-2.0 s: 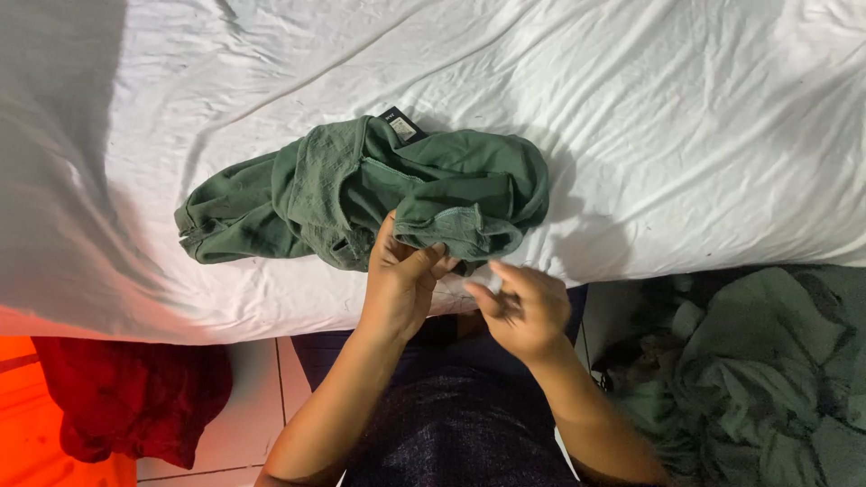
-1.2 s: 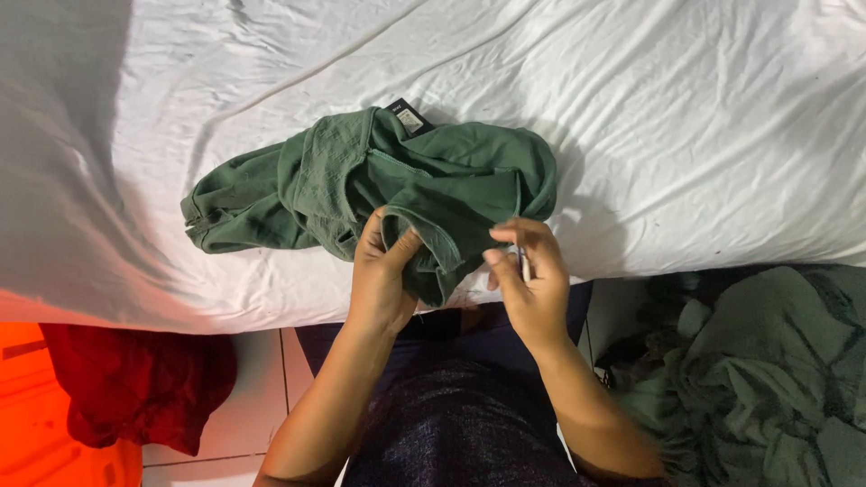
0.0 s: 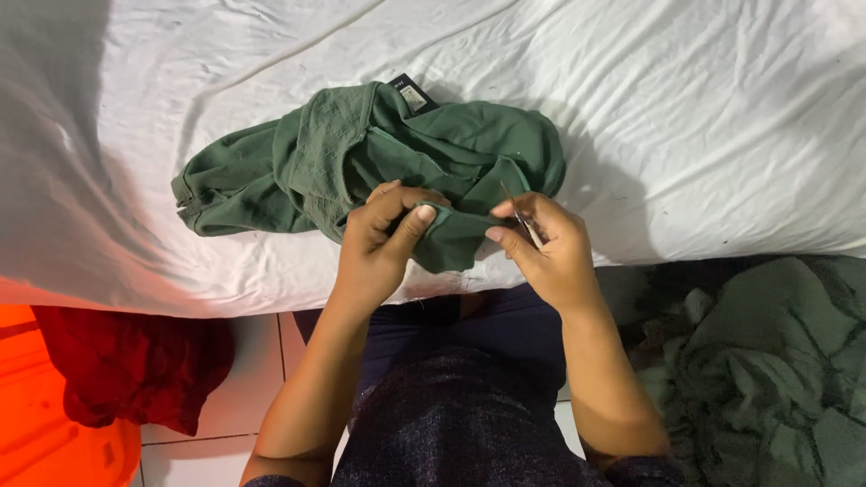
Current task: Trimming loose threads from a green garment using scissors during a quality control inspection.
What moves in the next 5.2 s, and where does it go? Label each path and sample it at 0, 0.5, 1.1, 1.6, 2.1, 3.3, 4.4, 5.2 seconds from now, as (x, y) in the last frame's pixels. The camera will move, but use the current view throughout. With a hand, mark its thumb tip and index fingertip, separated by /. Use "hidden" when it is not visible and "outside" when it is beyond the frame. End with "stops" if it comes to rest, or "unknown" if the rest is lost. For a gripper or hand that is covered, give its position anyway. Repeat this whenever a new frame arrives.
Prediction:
green garment with black tag: (379, 165) (375, 171) (371, 174) (362, 173) (365, 175) (359, 176) (359, 171) (362, 168)
small thread snips: (524, 221) (515, 216) (530, 242) (538, 180) (500, 228) (489, 218) (501, 213) (498, 233)
left hand: (433, 206)/(443, 213) (305, 169)/(326, 178) (270, 182)/(294, 204) (280, 184)/(301, 209) (287, 182)/(312, 202) (274, 174)/(292, 201) (341, 189)/(352, 205) (399, 202)/(406, 211)
right hand: (489, 230)/(495, 215) (476, 209)/(495, 199) (491, 226)/(499, 228) (503, 166)/(515, 168) (474, 222)/(480, 205) (465, 214)/(464, 212) (473, 205)/(479, 206) (468, 220)/(472, 224)

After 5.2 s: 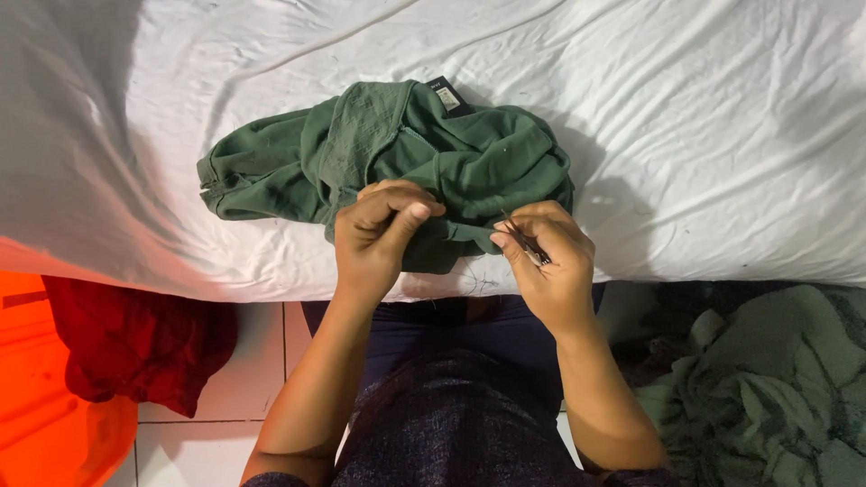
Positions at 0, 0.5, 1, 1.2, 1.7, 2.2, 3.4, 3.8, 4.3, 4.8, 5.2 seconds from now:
green garment with black tag: (395, 165) (393, 161) (392, 162) (390, 163) (392, 164) (393, 169) (384, 153) (383, 159) (387, 163) (381, 164) (375, 163)
small thread snips: (525, 241) (526, 238) (521, 234) (509, 233) (574, 219) (569, 211) (445, 215) (440, 183) (441, 221) (483, 195) (529, 304)
left hand: (430, 202)/(435, 211) (469, 225)/(469, 220) (463, 223)/(466, 222) (424, 203)/(431, 205) (430, 240)/(424, 203) (352, 157)/(350, 173) (325, 111)/(304, 76) (328, 112)/(323, 94) (339, 113)/(343, 115) (337, 109)/(336, 102) (344, 155)/(295, 85)
right hand: (496, 225)/(500, 229) (495, 226)/(499, 229) (492, 222)/(496, 225) (494, 229)/(498, 222) (549, 205)/(555, 209) (561, 207)/(567, 195) (420, 212)/(430, 197) (410, 176)/(416, 178) (405, 214)/(424, 202) (454, 183)/(449, 192) (496, 292)/(499, 313)

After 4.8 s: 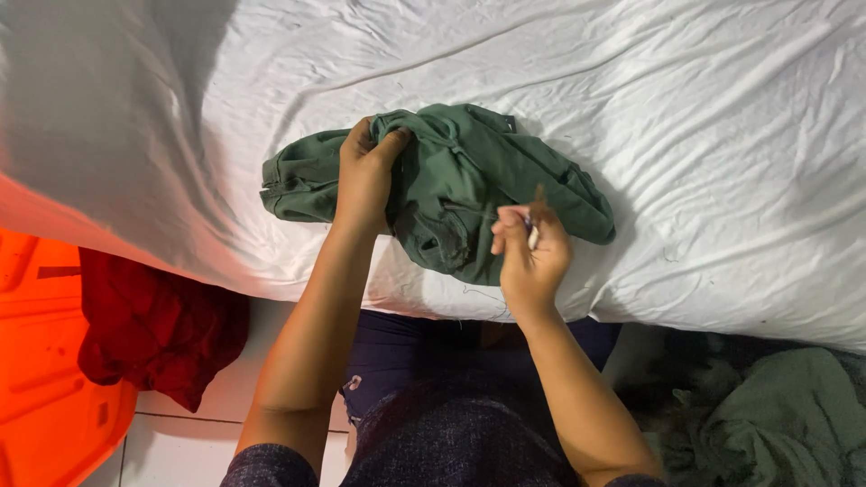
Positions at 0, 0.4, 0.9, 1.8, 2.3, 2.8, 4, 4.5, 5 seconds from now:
green garment with black tag: (441, 184) (442, 182) (443, 181) (461, 191) (559, 108) (481, 144) (478, 135) (475, 143) (476, 130)
small thread snips: (534, 223) (573, 329) (603, 272) (674, 212) outside (557, 271) (617, 210) (582, 213) (636, 221)
left hand: (407, 131)/(405, 124) (414, 173)/(383, 105) (417, 180)/(415, 135) (456, 233)/(423, 143) (353, 18)/(343, 32) (424, 201)/(432, 225) (422, 148)/(426, 118) (409, 167)/(423, 162) (386, 135)/(424, 156)
right hand: (509, 210)/(503, 218) (543, 314)/(542, 336) (588, 255)/(587, 253) (661, 210)/(656, 208) (826, 189)/outside (548, 257)/(550, 263) (588, 212)/(606, 198) (565, 221)/(563, 201) (626, 205)/(625, 202)

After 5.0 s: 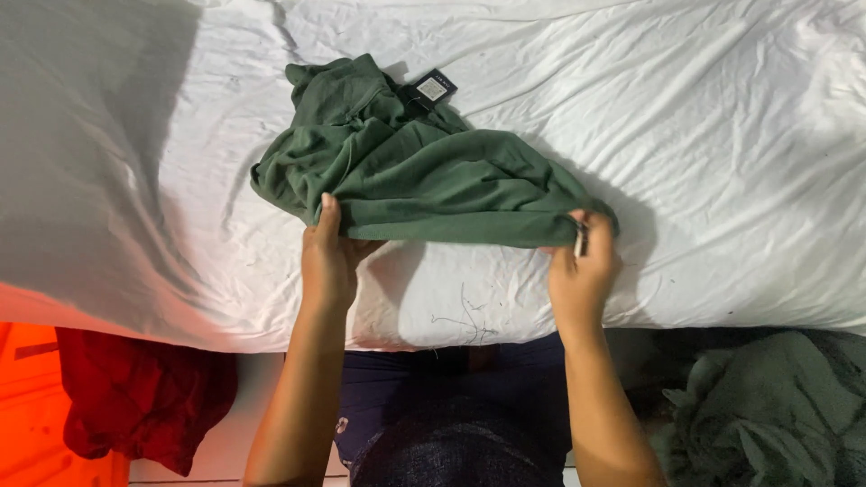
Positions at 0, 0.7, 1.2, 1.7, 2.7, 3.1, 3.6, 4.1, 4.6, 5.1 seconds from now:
small thread snips: (580, 235) (589, 249) (560, 231) (532, 243) (610, 248) (566, 265) (547, 272) (577, 281) (577, 274) (581, 265)
left hand: (325, 186)/(368, 199) (311, 200)/(363, 185) (313, 172)/(361, 162) (332, 196)/(358, 184) (275, 201)/(313, 203) (440, 286)/(442, 269) (452, 252)/(451, 247) (394, 246)/(391, 240) (396, 260)/(405, 241) (485, 283)/(491, 284)
right hand: (569, 221)/(568, 218) (556, 241)/(565, 246) (533, 247)/(536, 227) (502, 253)/(512, 250) (581, 245)/(581, 232) (538, 262)/(539, 241) (525, 277)/(533, 249) (540, 276)/(548, 276) (538, 278)/(537, 267) (538, 267)/(545, 255)

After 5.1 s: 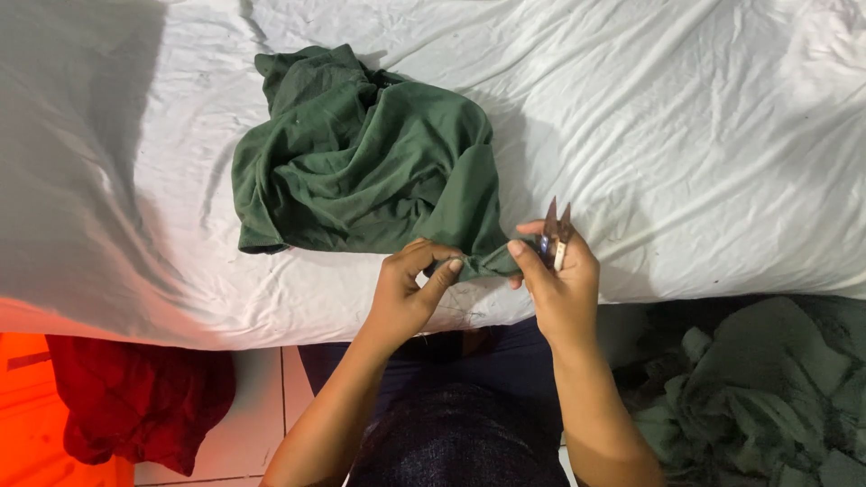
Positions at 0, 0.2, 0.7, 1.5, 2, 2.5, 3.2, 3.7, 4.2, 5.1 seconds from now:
small thread snips: (555, 237) (546, 251) (520, 246) (505, 248) (491, 267) (482, 261) (495, 255) (472, 263) (472, 266) (461, 274)
left hand: (459, 260)/(465, 261) (452, 256)/(458, 255) (461, 254)/(466, 264) (481, 264)/(472, 258) (471, 251)/(472, 247) (473, 250)/(474, 246) (452, 249)/(445, 243) (440, 257)/(429, 254) (436, 253)/(436, 251) (443, 257)/(447, 258)
right hand: (512, 242)/(519, 229) (524, 233)/(529, 229) (497, 245)/(486, 259) (485, 248)/(480, 265) (499, 276)/(487, 274) (483, 273)/(471, 271) (464, 258)/(470, 245) (455, 256)/(461, 254) (451, 252)/(462, 251) (466, 273)/(456, 308)

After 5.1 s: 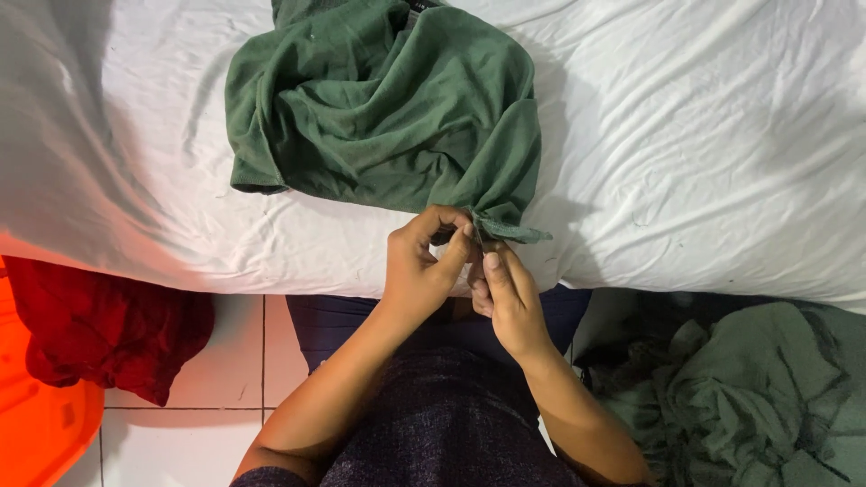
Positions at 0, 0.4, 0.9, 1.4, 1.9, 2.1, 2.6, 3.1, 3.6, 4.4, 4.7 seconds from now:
left hand: (469, 227)/(474, 229) (467, 226)/(473, 230) (467, 228)/(470, 232) (465, 233)/(470, 235) (465, 234)/(471, 238) (467, 235)/(473, 239) (467, 237)/(475, 237) (469, 240)/(473, 242) (462, 240)/(469, 243) stops
right hand: (490, 248)/(472, 283) (491, 241)/(477, 274) (492, 244)/(480, 276) (494, 247)/(483, 281) (499, 254)/(484, 288) (494, 245)/(488, 286) (493, 243)/(493, 283) (495, 249)/(481, 279) (498, 251)/(479, 273) stops

